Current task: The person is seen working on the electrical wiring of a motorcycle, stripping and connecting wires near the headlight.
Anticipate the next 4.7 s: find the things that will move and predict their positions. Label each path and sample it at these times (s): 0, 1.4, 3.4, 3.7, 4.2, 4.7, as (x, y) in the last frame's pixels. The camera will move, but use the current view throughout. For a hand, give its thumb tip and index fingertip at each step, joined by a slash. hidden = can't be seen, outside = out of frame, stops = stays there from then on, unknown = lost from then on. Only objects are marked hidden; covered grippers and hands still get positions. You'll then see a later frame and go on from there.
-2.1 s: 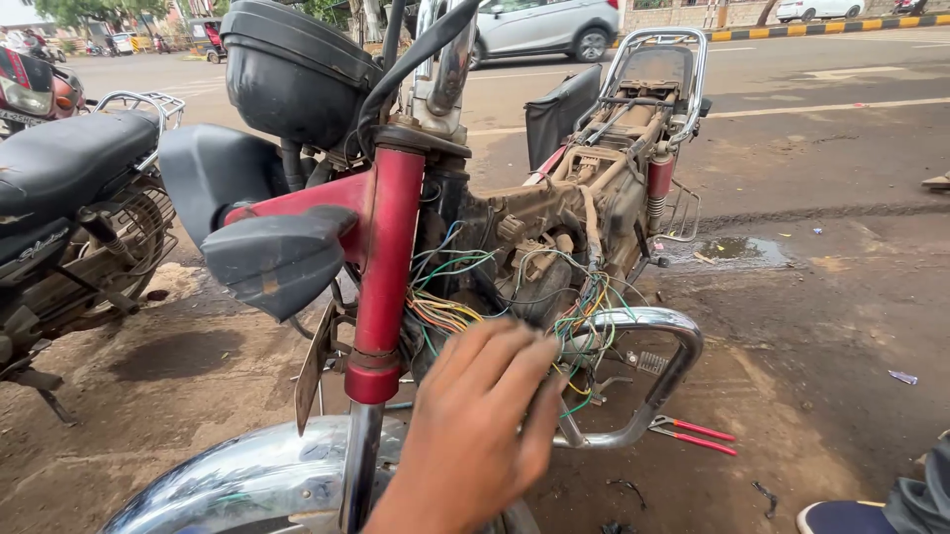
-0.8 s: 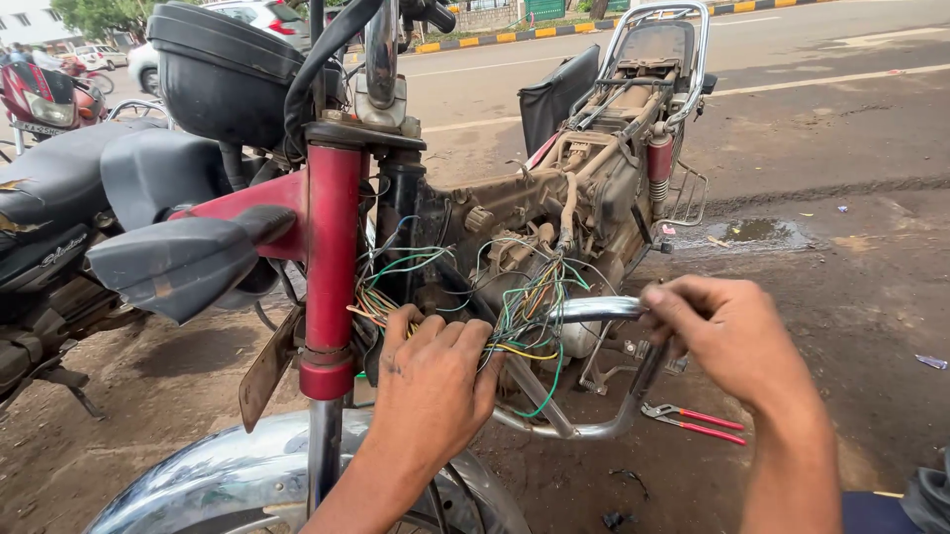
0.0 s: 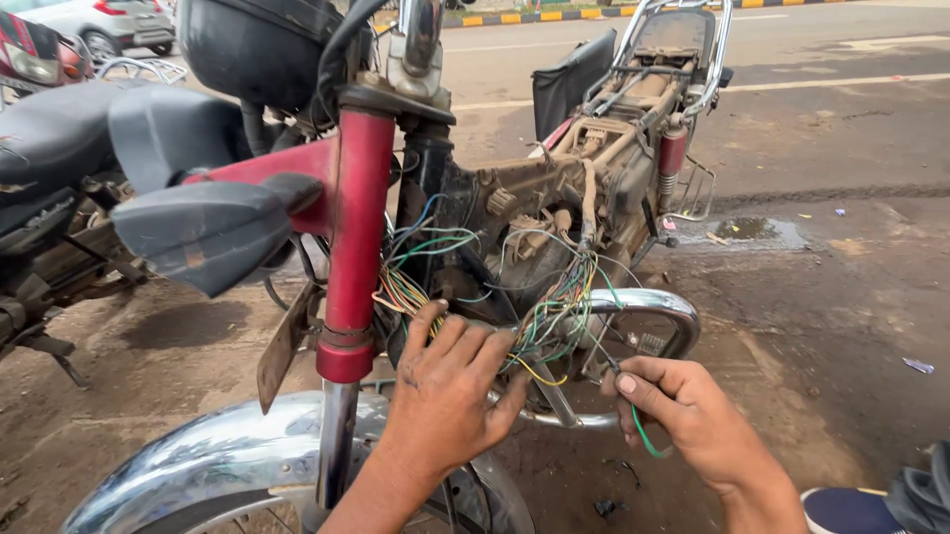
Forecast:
multicolored wiring harness bundle: (497, 335) (488, 358) (488, 358) (488, 358) (488, 358) (489, 369)
short green wire piece: (641, 430) (609, 461) (625, 523) hidden hidden hidden
left hand: (516, 375)/(507, 338) (613, 377)/(595, 374) outside outside (588, 434)/(581, 387) (546, 425)/(533, 421)
right hand: (617, 378)/(608, 397) (606, 416)/(590, 409) (626, 442)/(601, 441) outside unknown

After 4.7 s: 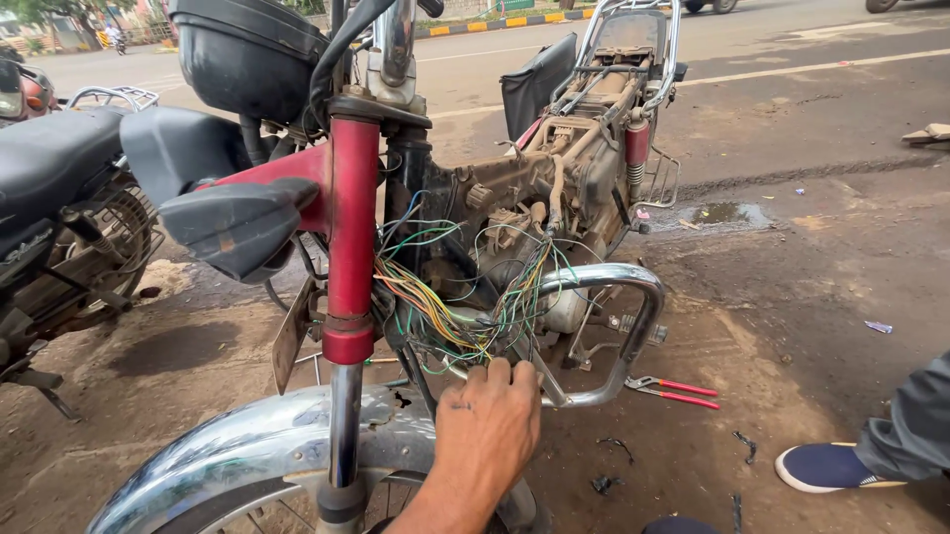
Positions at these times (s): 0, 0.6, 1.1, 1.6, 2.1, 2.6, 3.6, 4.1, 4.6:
multicolored wiring harness bundle: (472, 341) (457, 337) (461, 330) (463, 311) (434, 315) (442, 310) (422, 318) (429, 318) (430, 321)
short yellow wire piece: hidden (491, 370) (495, 363) (472, 374) (482, 374) (464, 384) (457, 450) hidden hidden
left hand: (527, 389)/(515, 386) (523, 408)/(514, 398) (524, 398)/(517, 386) (506, 444)/(492, 429) (440, 368)/(435, 352) (419, 329)/(435, 333) (412, 337)/(445, 339) (404, 324)/(425, 332) (419, 327)/(420, 332)

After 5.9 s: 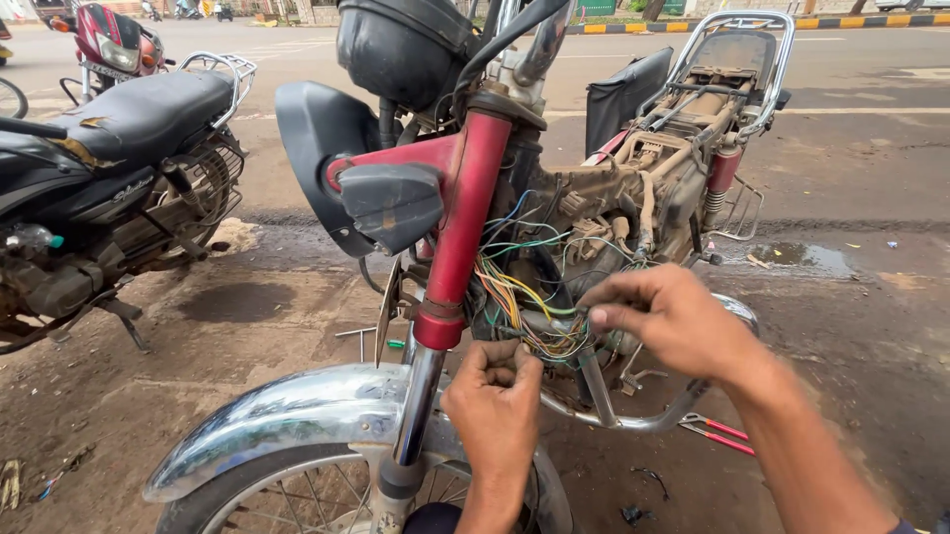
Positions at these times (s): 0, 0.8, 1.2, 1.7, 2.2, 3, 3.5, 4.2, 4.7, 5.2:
multicolored wiring harness bundle: (542, 323) (553, 316) (570, 312) (547, 316) (560, 293) (589, 285) (600, 296) (568, 303) (565, 307) (555, 320)
left hand: (526, 349)/(520, 347) (551, 358)/(548, 326) (558, 353)/(556, 335) (511, 295)/(509, 292) (515, 288)/(508, 278) (576, 341)/(578, 297) (593, 316)/(576, 311) (579, 351)/(557, 351) (560, 363)/(577, 330) (517, 336)/(520, 321)
right hand: (595, 320)/(587, 306) (619, 315)/(596, 295) (610, 350)/(608, 331) (583, 353)/(587, 342) (625, 301)/(630, 289) (611, 302)/(611, 287) (611, 309)/(615, 292) (615, 317)/(610, 296) (615, 327)/(605, 310) (603, 354)/(606, 330)

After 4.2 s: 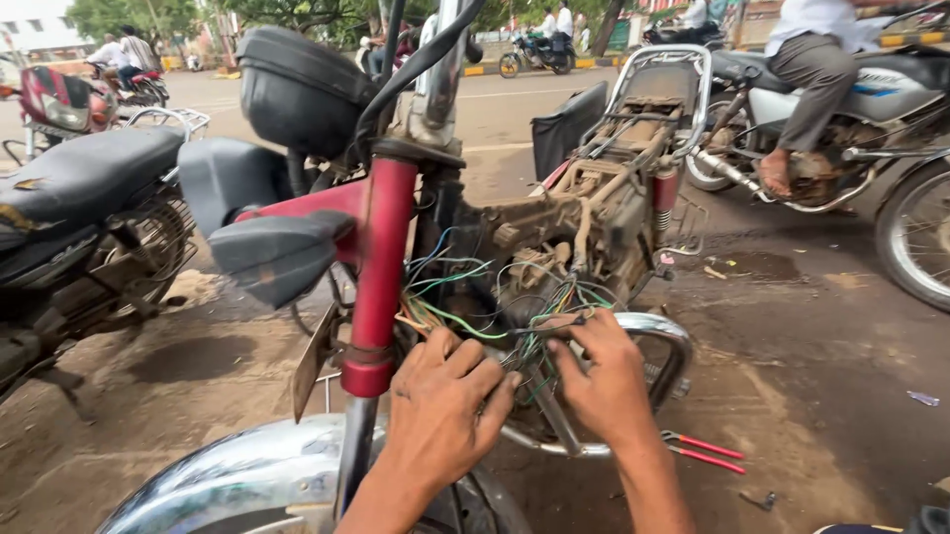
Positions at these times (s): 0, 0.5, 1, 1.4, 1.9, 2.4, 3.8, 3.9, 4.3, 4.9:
multicolored wiring harness bundle: (505, 334) (501, 338) (491, 352) (487, 356) (500, 343) (500, 330) (507, 311) (509, 310) (514, 312) (504, 319)
left hand: (514, 383)/(493, 385) (498, 397)/(511, 362) (451, 372)/(450, 358) (441, 323)/(416, 320) (472, 353)/(444, 343) (467, 358)/(455, 334) (570, 374)/(560, 322) (564, 376)/(560, 325) (572, 387)/(561, 333) (557, 378)/(545, 352)
right hand: (554, 344)/(547, 323) (555, 354)/(543, 338) (546, 383)/(547, 358) (541, 382)/(539, 361) (553, 346)/(554, 330) (587, 275)/(577, 263) (605, 277)/(603, 268) (608, 267)/(608, 256) (611, 261)/(626, 257) (625, 313)/(626, 295)

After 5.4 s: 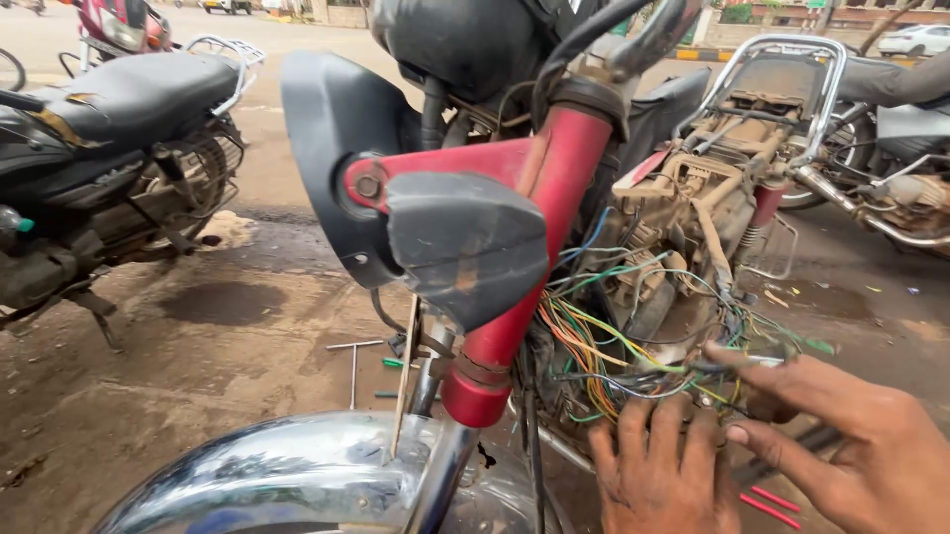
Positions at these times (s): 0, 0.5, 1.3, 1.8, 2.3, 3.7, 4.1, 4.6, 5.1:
multicolored wiring harness bundle: (638, 363) (631, 357) (642, 360) (654, 374) (647, 365) (643, 365) (649, 373) stops
left hand: (721, 457)/(704, 404) (719, 457)/(702, 409) (727, 469)/(711, 411) (764, 503)/(759, 485) (637, 408)/(621, 404) (613, 409)/(617, 403) (614, 410)/(607, 410) (603, 396)/(593, 374) (621, 391)/(619, 383)
right hand: (747, 433)/(729, 354) (719, 422)/(706, 384) (727, 413)/(712, 346) outside outside (737, 400)/(718, 405) (709, 444)/(712, 438) (714, 432)/(723, 413) (753, 400)/(732, 374)

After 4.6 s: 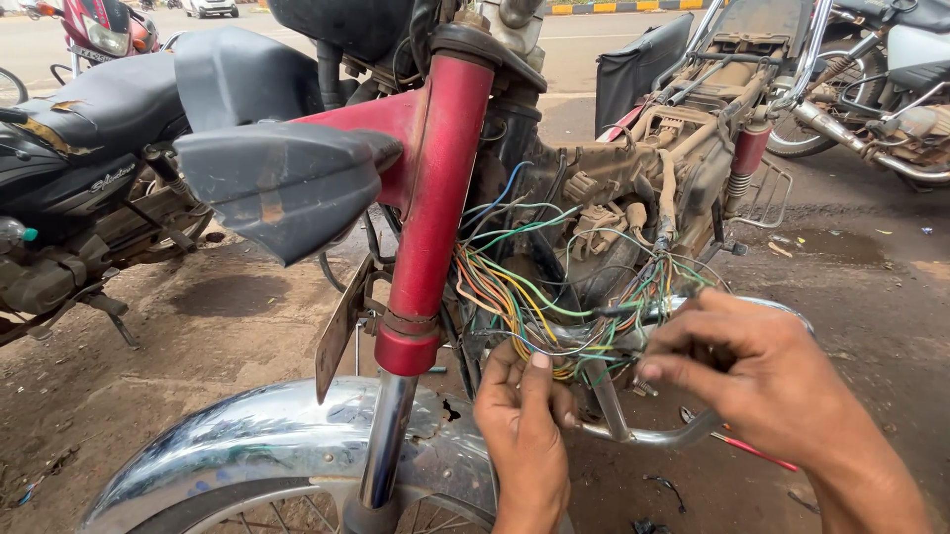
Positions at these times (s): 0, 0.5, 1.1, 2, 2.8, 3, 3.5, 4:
left hand: (539, 357)/(534, 337) (553, 352)/(555, 345) (547, 351)/(554, 355) (530, 358)/(557, 344) (554, 353)/(556, 360) (552, 353)/(559, 361) (537, 366)/(510, 372) (563, 357)/(556, 352)
right hand: (638, 385)/(649, 367) (680, 353)/(663, 330) (662, 382)/(652, 363) (703, 299)/(706, 273) (616, 396)/(632, 350) (597, 382)/(613, 345) (610, 368)/(621, 357) (614, 361)/(667, 348)

